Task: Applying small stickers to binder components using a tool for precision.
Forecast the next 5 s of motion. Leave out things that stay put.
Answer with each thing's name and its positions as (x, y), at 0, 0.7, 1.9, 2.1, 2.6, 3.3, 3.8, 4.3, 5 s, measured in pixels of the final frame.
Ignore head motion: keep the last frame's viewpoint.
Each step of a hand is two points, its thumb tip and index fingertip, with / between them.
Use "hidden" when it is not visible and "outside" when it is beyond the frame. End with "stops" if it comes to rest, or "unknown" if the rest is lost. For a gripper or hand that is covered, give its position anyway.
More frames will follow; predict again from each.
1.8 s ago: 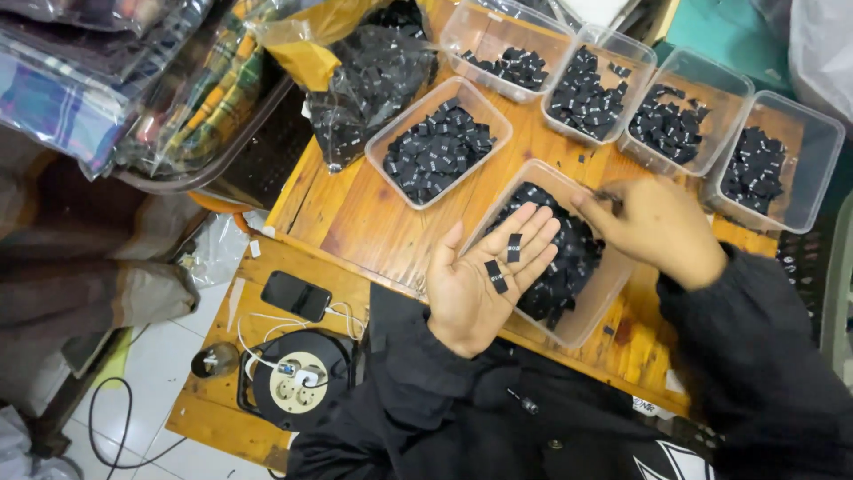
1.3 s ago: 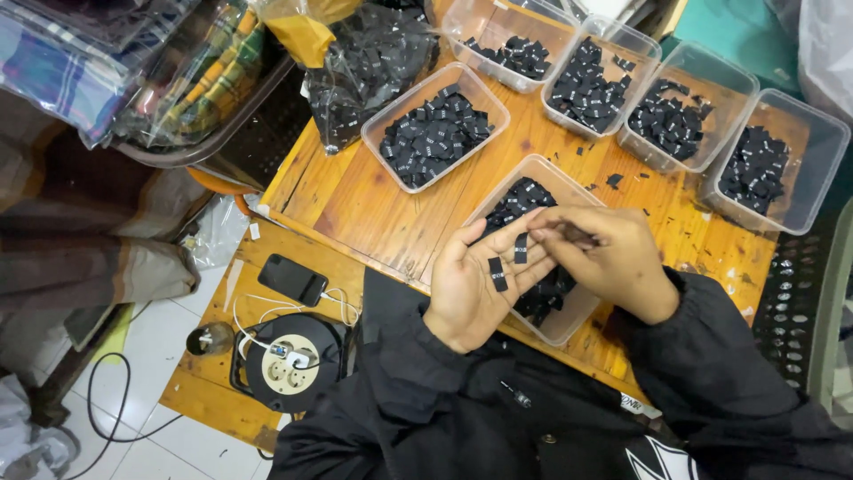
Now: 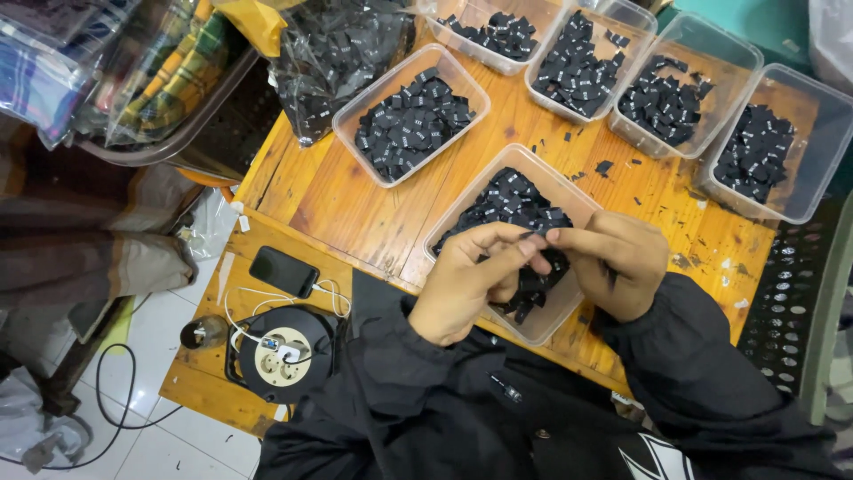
black thread snips: (608, 272) (557, 251) (545, 244) (545, 244) (545, 244) (544, 246) (547, 248) (561, 251) (585, 223)
small black size label: (537, 240) (518, 215) (528, 219) (527, 217) (528, 217) (525, 218) (526, 220) (521, 220) (531, 232)
left hand: (536, 242)/(547, 239) (512, 219)/(512, 208) (529, 221)/(521, 206) (525, 219)/(520, 205) (530, 219)/(522, 207) (525, 223)/(520, 211) (530, 225)/(525, 215) (516, 222)/(521, 213) (520, 232)/(525, 227)
right hand: (563, 227)/(548, 239) (563, 223)/(525, 249) (546, 225)/(532, 264) (546, 226)/(531, 265) (548, 224)/(536, 263) (548, 225)/(544, 266) (551, 221)/(544, 265) (566, 213)/(549, 259) (541, 227)/(535, 221)

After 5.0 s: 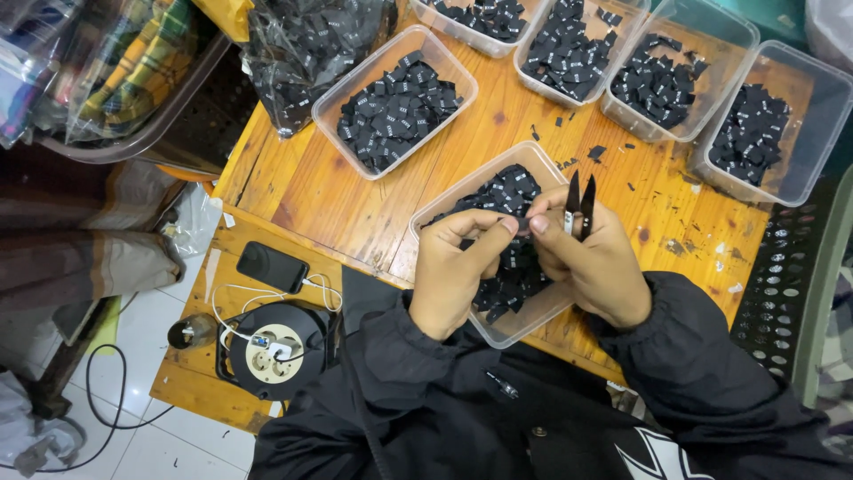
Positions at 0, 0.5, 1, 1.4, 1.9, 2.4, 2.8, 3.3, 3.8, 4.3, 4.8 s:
black thread snips: (578, 213) (583, 200) (545, 238) (544, 235) (543, 234) (578, 204) (580, 205) (573, 210) (575, 212) (581, 204) (534, 246)
left hand: (511, 224)/(517, 218) (509, 221)/(513, 215) (522, 209)/(520, 205) (522, 212)/(520, 205) (526, 213)/(522, 206) (514, 218)/(519, 214) (524, 227)/(523, 214) (524, 220)/(520, 210) (527, 230)/(526, 223) (531, 226)/(526, 215) (513, 226)/(512, 226)
right hand: (533, 219)/(527, 212) (547, 208)/(534, 211) (551, 205)/(525, 251) (551, 202)/(531, 253) (549, 204)/(536, 256) (551, 207)/(534, 207) (540, 212)/(536, 209) (534, 231)/(536, 224) (534, 226)/(530, 217) (542, 219)/(540, 215) (532, 214)/(524, 272)

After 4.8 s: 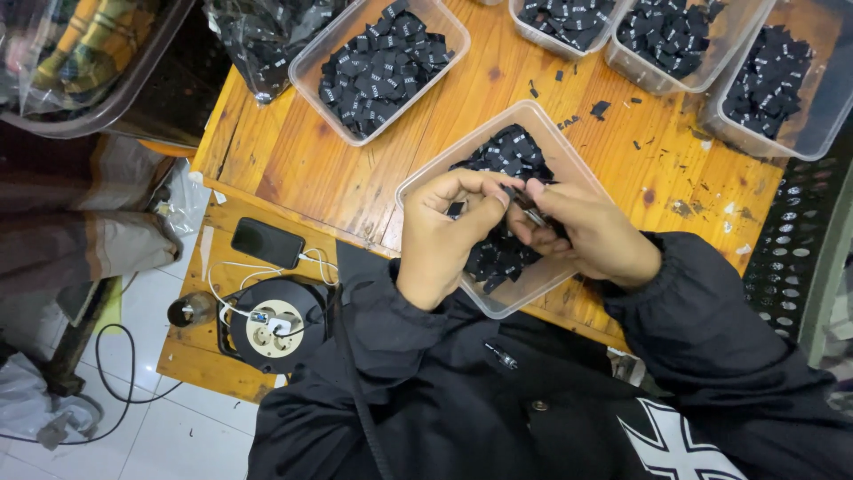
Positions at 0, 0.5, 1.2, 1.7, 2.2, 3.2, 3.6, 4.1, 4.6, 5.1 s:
black thread snips: (530, 212) (530, 209) (528, 206) (564, 169) (576, 169) (609, 2) (496, 234) (559, 139) (552, 137) (515, 173)
small black size label: (508, 192) (509, 189) (512, 190) (519, 182) (521, 176) hidden hidden hidden hidden hidden
small black size label: hidden hidden hidden hidden (460, 210) (468, 212) (454, 202) (496, 166) (491, 161) (482, 152)
clear plastic tub of black labels: (507, 208) (507, 208) (507, 208) (507, 208) (507, 208) (510, 227) (502, 224) stops
left hand: (507, 191)/(506, 190) (514, 193)/(511, 190) (516, 195)/(513, 189) (517, 185)/(520, 176) (468, 170)/(508, 177) (402, 136)/(521, 128) (390, 137)/(502, 114) (484, 176)/(492, 141) (481, 168)/(477, 160) (477, 160)/(476, 153)
right hand: (528, 177)/(520, 240) (525, 169)/(531, 233) (526, 170)/(537, 232) (540, 173)/(522, 196) (533, 179)/(529, 177) outside (460, 250)/(467, 217) (505, 158)/(502, 158) (520, 146)/(504, 162) (514, 142)/(498, 202)

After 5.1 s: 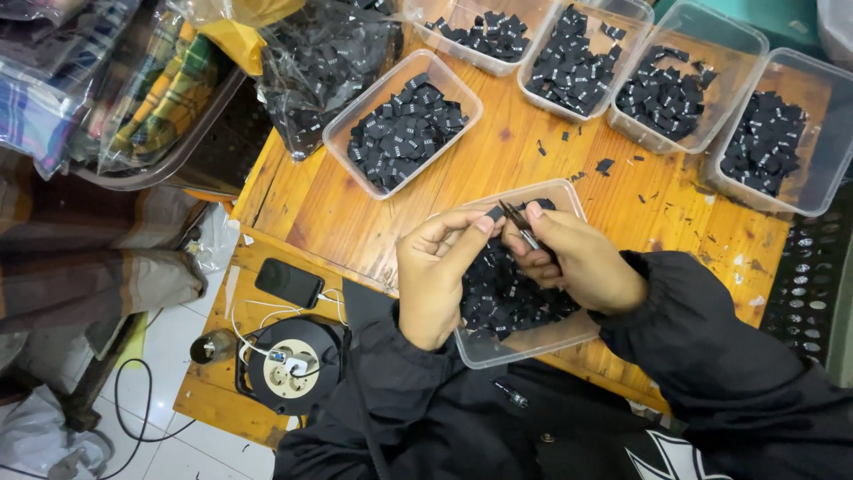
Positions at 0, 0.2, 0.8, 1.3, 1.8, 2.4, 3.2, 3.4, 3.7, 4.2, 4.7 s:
black thread snips: (525, 232) (525, 237) (521, 236) (521, 237) (521, 237) (553, 216) (534, 223) (544, 212) (561, 213) (556, 208) (519, 247)
small black size label: (494, 213) (498, 215) (501, 217) (501, 218) (500, 219) (508, 227) (500, 224) (500, 227) (508, 229) (497, 225) (491, 229)
left hand: (490, 221)/(489, 214) (496, 223)/(493, 215) (496, 225)/(490, 212) (496, 226)/(490, 215) (495, 226)/(492, 218) (497, 229)/(501, 222) (499, 226)/(494, 220) (497, 229)/(494, 223) (507, 237)/(503, 229) (499, 230)/(491, 227) (493, 232)/(485, 231)
right hand: (524, 204)/(510, 258) (521, 205)/(510, 262) (520, 202)/(518, 263) (521, 204)/(523, 263) (521, 205)/(526, 263) (513, 227)/(510, 214) (508, 248)/(502, 243) (516, 233)/(510, 230) (515, 226)/(515, 221) (521, 217)/(514, 223) (513, 218)/(510, 270)

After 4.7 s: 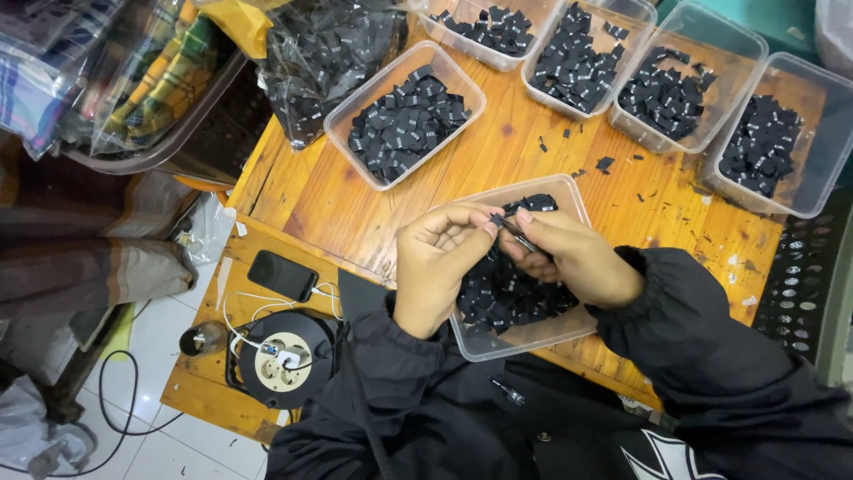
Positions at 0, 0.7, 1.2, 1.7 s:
right hand: (516, 209)/(512, 262) (515, 206)/(520, 262) (514, 206)/(530, 259) (517, 206)/(531, 256)

